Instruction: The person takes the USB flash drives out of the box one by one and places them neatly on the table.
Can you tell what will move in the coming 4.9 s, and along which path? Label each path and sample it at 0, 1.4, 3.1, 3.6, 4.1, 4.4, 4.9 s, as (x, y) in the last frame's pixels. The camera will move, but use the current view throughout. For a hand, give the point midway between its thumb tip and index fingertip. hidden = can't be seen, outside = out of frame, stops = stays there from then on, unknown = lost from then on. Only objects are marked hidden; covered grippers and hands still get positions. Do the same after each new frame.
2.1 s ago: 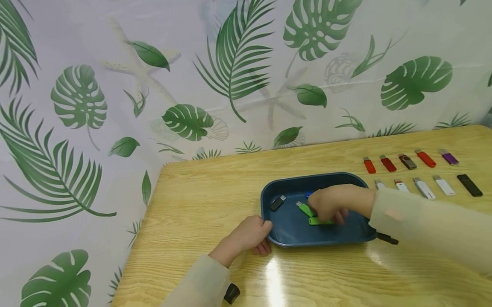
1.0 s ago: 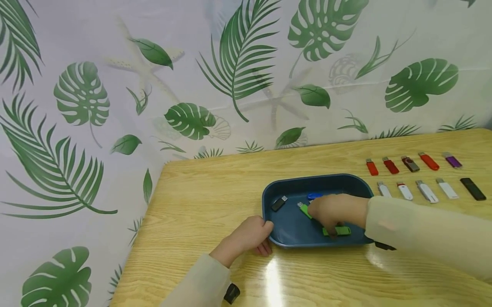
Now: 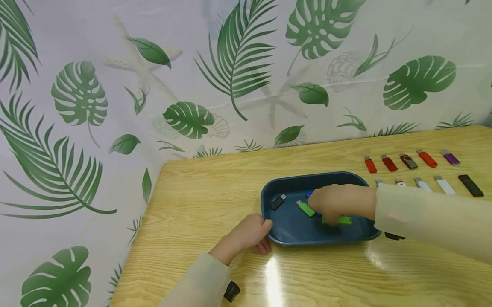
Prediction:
long lime green USB drive: (338, 220) hidden (399, 224) (399, 224) (399, 224) (399, 224) hidden

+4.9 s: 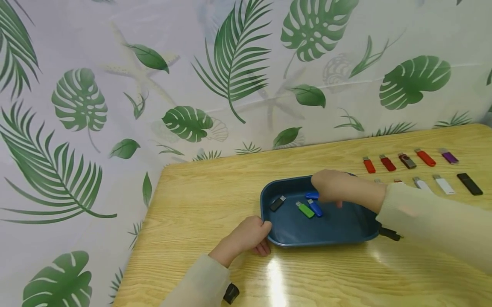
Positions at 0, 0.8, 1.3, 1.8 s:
right hand: (323, 196) (302, 202) (298, 204) (300, 205)

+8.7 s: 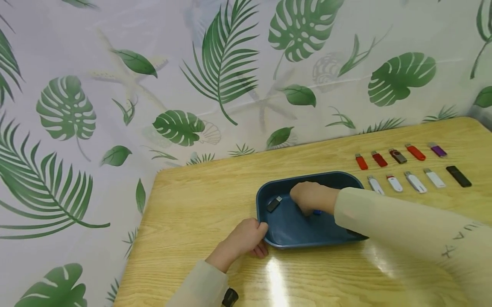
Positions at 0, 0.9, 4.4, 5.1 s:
blue USB drive: (317, 211) (323, 205) (434, 214) (434, 214)

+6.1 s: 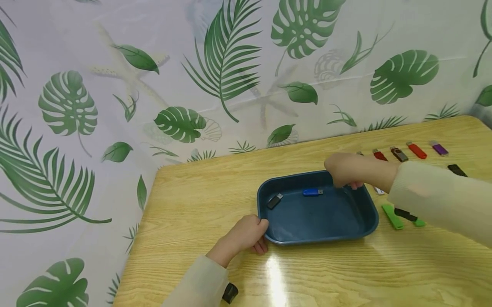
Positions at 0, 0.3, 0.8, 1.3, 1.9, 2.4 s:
blue USB drive: (313, 192) (313, 192) (307, 194) (321, 203) stops
right hand: (335, 179) (323, 187) (315, 192) (319, 198) stops

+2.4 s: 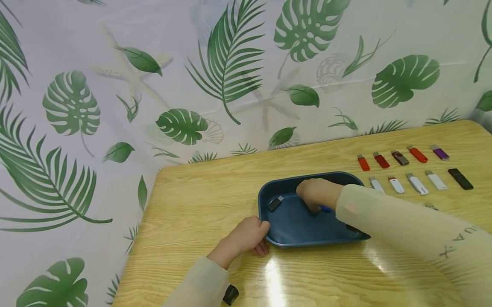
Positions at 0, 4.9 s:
blue USB drive: (325, 208) (459, 210)

